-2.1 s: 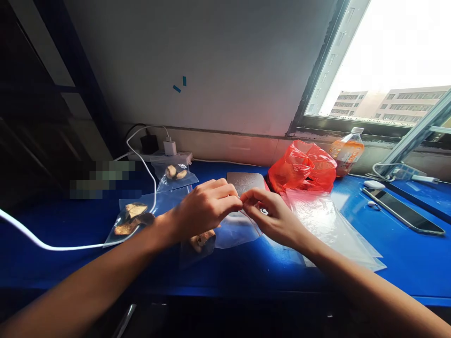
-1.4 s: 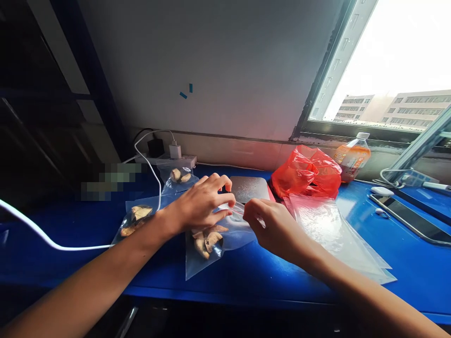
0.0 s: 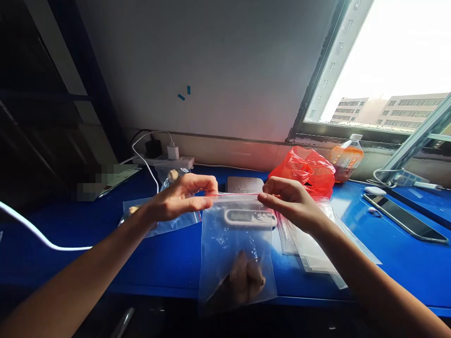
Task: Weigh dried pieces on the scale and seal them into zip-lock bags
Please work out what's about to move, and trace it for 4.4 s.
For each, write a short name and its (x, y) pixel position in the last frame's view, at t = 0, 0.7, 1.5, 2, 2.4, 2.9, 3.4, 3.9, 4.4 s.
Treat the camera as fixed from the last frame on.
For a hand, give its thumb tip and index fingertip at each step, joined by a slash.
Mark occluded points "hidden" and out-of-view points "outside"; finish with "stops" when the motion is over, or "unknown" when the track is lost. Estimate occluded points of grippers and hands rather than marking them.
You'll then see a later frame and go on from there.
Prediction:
clear zip-lock bag: (237, 250) (242, 244) (224, 219) (257, 141) (372, 132) (376, 168) (316, 156) (356, 131) (272, 160)
bunch of dried brown pieces: (241, 279) (246, 270) (227, 241) (257, 170) (386, 154) (384, 187) (326, 162) (302, 180) hidden
left hand: (210, 203)/(205, 206) (214, 194)/(212, 201) (202, 166)/(204, 171) (235, 97)/(238, 94) (270, 133)/(280, 127) (296, 179)/(298, 176) (289, 151)/(291, 153) (259, 161)/(264, 160) (222, 173)/(225, 170)
right hand: (257, 196)/(269, 204) (261, 191)/(264, 199) (250, 197)/(251, 190) (273, 178)/(256, 186) (361, 170)/(374, 155) (363, 185)/(379, 178) (324, 158)/(333, 149) (377, 110)/(370, 118) (303, 151)/(295, 155)

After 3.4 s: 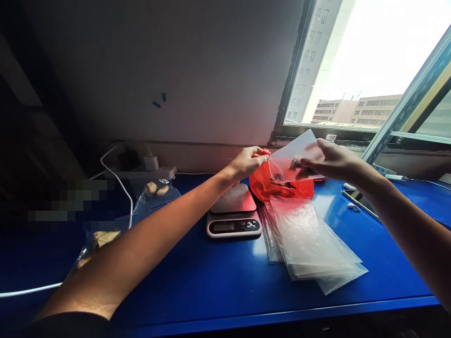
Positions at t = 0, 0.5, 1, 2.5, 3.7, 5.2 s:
clear zip-lock bag: (295, 160) (325, 134) (246, 169) (221, 212) (221, 279) (234, 235)
bunch of dried brown pieces: (303, 166) (283, 185) hidden hidden hidden hidden
left hand: (269, 157)/(271, 158) (239, 169)/(245, 168) (200, 185)/(205, 181) (191, 179)/(189, 184) (224, 218)/(226, 224) (199, 190)/(201, 192)
right hand: (302, 161)/(310, 152) (343, 114)/(339, 121) (278, 158)/(272, 161) (251, 237)/(241, 232) (232, 218)/(230, 214) (254, 184)/(250, 197)

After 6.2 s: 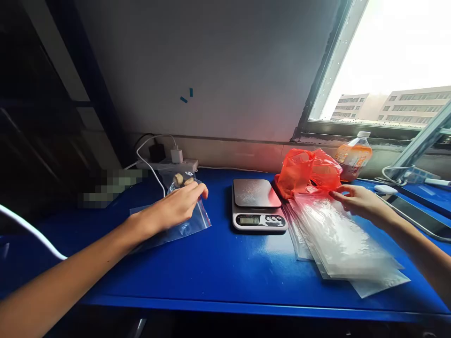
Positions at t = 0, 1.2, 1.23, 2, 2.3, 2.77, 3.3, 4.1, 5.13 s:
clear zip-lock bag: (171, 223) (224, 242) (224, 243) (221, 246) (229, 241) (223, 247) (224, 248) (210, 237) hidden
bunch of dried brown pieces: hidden (204, 245) (205, 245) (205, 252) (206, 255) (209, 257) (210, 256) (203, 244) (225, 172)
left hand: (195, 200)/(203, 202) (245, 214)/(244, 216) (247, 214)/(245, 217) (248, 226)/(240, 230) (244, 225)/(243, 230) (246, 228)/(243, 233) (241, 233)/(247, 225) (235, 220)/(237, 214) (248, 86)/(233, 103)
right hand: (330, 193)/(333, 199) (246, 212)/(254, 207) (246, 213)/(254, 207) (248, 231)/(253, 225) (256, 220)/(265, 215) (243, 235)/(249, 222) (254, 236)/(254, 226) (242, 233)/(245, 234) (287, 211)/(280, 189)

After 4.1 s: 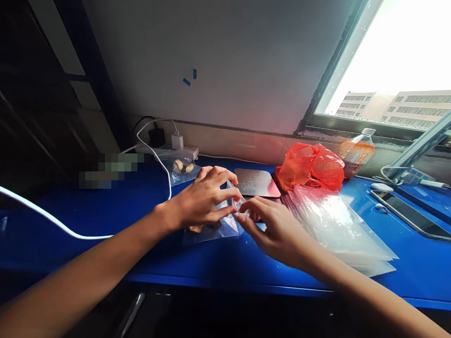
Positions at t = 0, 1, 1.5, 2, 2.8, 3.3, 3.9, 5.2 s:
clear zip-lock bag: (211, 218) (245, 123) (427, 104) (344, 161) (346, 149) (339, 145) (336, 141) (289, 140)
bunch of dried brown pieces: (202, 226) (228, 155) (449, 138) (369, 158) (323, 169) (323, 169) hidden hidden
left hand: (235, 206)/(237, 201) (263, 59)/(245, 78) (331, 107)/(326, 78) (292, 148)/(295, 131) (280, 158)/(279, 135) (240, 183)/(240, 165) (224, 174)/(224, 159) (255, 171)/(258, 171)
right hand: (241, 218)/(243, 220) (289, 197)/(282, 177) (428, 147)/(428, 140) (371, 167)/(369, 156) (351, 128)/(364, 117) (350, 133)/(352, 135) (355, 126)/(350, 129) unknown

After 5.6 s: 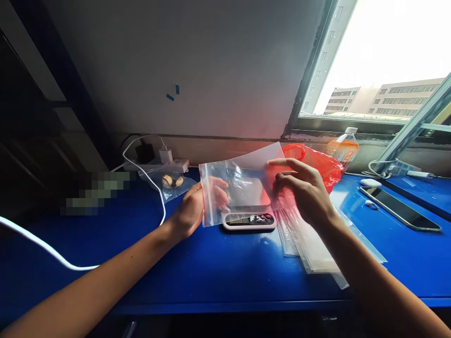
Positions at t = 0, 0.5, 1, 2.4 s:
clear zip-lock bag: (243, 184) (254, 171) (257, 256) (250, 244)
left hand: (216, 180)/(225, 188) (215, 186)/(218, 198) (220, 215)/(205, 223) (212, 228)/(189, 238)
right hand: (280, 178)/(275, 165) (284, 173)/(285, 161) (268, 194)/(265, 173) (277, 184)/(268, 178)

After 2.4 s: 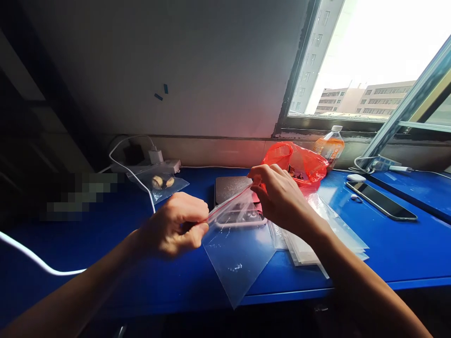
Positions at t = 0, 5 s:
clear zip-lock bag: (238, 239) (267, 225)
left hand: (200, 226)/(175, 236) (234, 196)/(237, 202)

